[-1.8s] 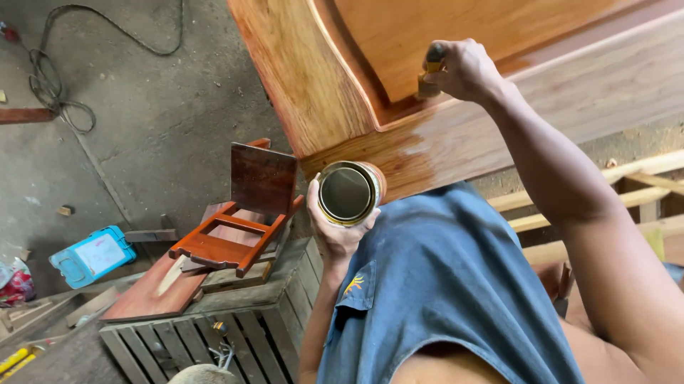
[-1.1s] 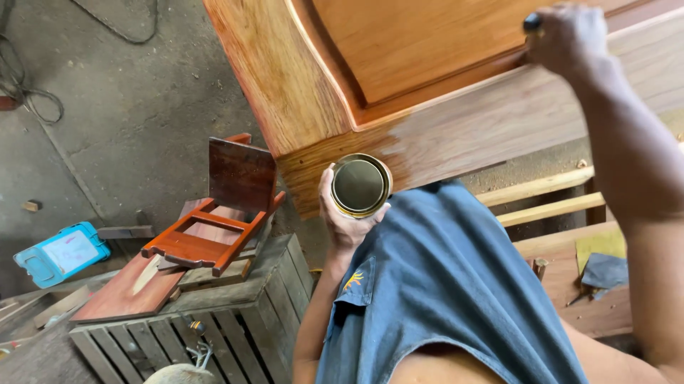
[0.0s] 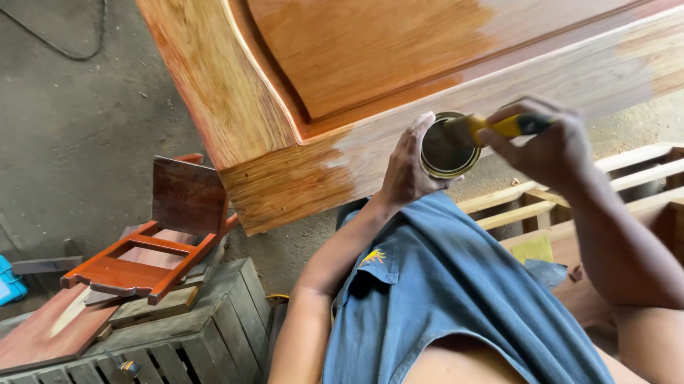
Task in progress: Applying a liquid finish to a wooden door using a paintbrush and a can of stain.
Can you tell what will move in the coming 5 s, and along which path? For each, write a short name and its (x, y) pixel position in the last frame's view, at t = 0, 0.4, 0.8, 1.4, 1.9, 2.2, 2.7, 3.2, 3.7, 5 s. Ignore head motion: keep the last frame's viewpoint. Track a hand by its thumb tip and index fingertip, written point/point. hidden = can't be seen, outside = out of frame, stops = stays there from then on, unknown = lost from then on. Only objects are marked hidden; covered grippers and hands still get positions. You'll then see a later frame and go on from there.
open metal can of wood stain: (449, 145) (453, 137) (460, 106) (481, 102) (485, 87) (489, 87) (508, 75) (522, 70) (535, 67) (551, 56)
yellow and black paintbrush: (494, 128) (529, 130) (585, 39) outside outside outside outside outside outside (600, 22)
left hand: (459, 179)/(429, 120) (465, 174)/(433, 114) (480, 135)/(433, 86) (510, 118)/(440, 99) (516, 104)/(444, 84) (521, 105)/(447, 82) (537, 96)/(468, 67) (550, 91)/(484, 61) (561, 88)/(499, 54) (567, 92)/(532, 30)
right hand: (477, 133)/(486, 126) (516, 126)/(532, 124) (594, 28)/(592, 31) outside outside outside outside outside outside (580, 34)/(574, 25)

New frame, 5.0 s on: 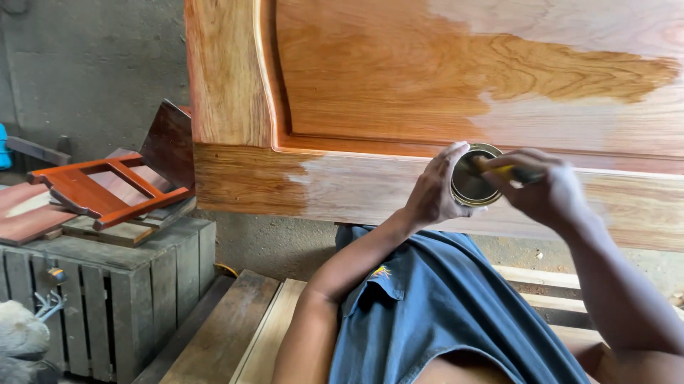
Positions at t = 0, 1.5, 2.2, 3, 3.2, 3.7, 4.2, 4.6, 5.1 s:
open metal can of wood stain: (476, 176) (397, 184) (407, 185) (423, 187) (444, 185) (490, 185) (502, 178) (508, 167) (483, 172)
yellow and black paintbrush: (504, 170) (538, 154) (504, 113) (445, 89) (591, 81) (512, 184) (576, 191) (595, 215) (656, 167)
left hand: (480, 211)/(465, 148) (418, 210)/(370, 164) (423, 211)/(377, 166) (438, 215)/(398, 166) (456, 217)/(424, 160) (487, 214)/(487, 156) (504, 213)/(492, 151) (512, 202)/(496, 137) (493, 203)/(465, 142)
right hand: (488, 172)/(485, 162) (495, 162)/(499, 158) (507, 113)/(508, 111) (443, 91)/(439, 93) (591, 67)/(594, 77) (501, 189)/(501, 181) (566, 182)/(576, 187) (605, 229)/(580, 221) (661, 160)/(669, 163)

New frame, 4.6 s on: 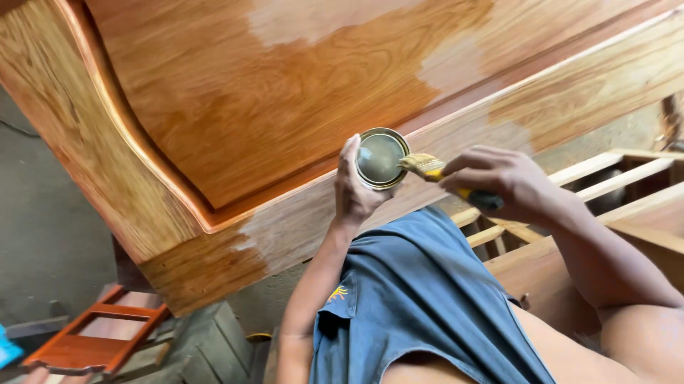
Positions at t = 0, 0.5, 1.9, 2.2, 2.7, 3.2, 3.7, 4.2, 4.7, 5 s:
open metal can of wood stain: (381, 158) (362, 174) (358, 185) (362, 185) (369, 188) (397, 178) (395, 187) (373, 195) (290, 238) (287, 245)
yellow and black paintbrush: (447, 179) (524, 74) (528, 26) (413, 102) (452, 55) (491, 109) (432, 178) (477, 166) (427, 146) (470, 115)
left hand: (404, 184)/(354, 140) (388, 194)/(328, 160) (384, 205)/(320, 178) (388, 208)/(323, 177) (394, 208)/(332, 178) (416, 206)/(375, 160) (415, 216)/(375, 167) (393, 223)/(346, 178) (318, 253)/(255, 232) (313, 257)/(247, 244)
right hand: (458, 190)/(442, 188) (524, 66)/(531, 65) (537, 31)/(530, 31) (431, 101)/(419, 99) (460, 56)/(456, 56) (485, 104)/(488, 104) (422, 180)/(429, 173) (473, 162)/(479, 160) (424, 149)/(436, 148) (474, 105)/(487, 116)

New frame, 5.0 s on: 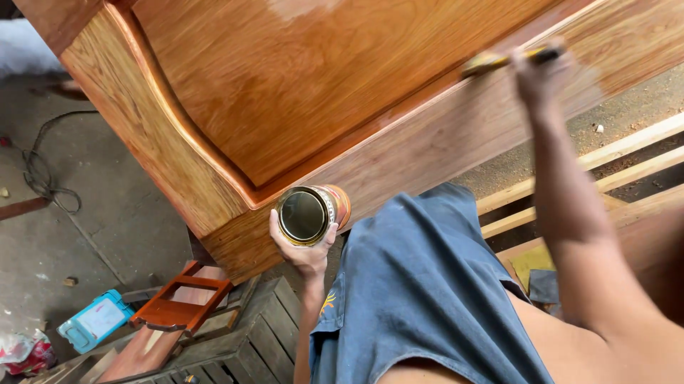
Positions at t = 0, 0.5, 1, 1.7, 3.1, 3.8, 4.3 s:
open metal can of wood stain: (310, 213) (318, 207) (304, 219) (284, 236) (355, 160) (375, 156) (351, 160)
yellow and black paintbrush: (509, 61) (581, 18) (359, 148) (358, 108) outside (370, 150) (380, 145)
left hand: (335, 224)/(272, 213) (344, 219)/(279, 210) (331, 225)/(268, 220) (308, 239)/(251, 242) (387, 175)/(320, 159) (401, 178)/(347, 139) (382, 182)/(324, 147)
right hand: (512, 48)/(529, 59) (577, 5)/(599, 11) (367, 152)/(367, 142) (357, 105)/(374, 98) outside (366, 156)/(362, 147) (372, 140)/(378, 135)

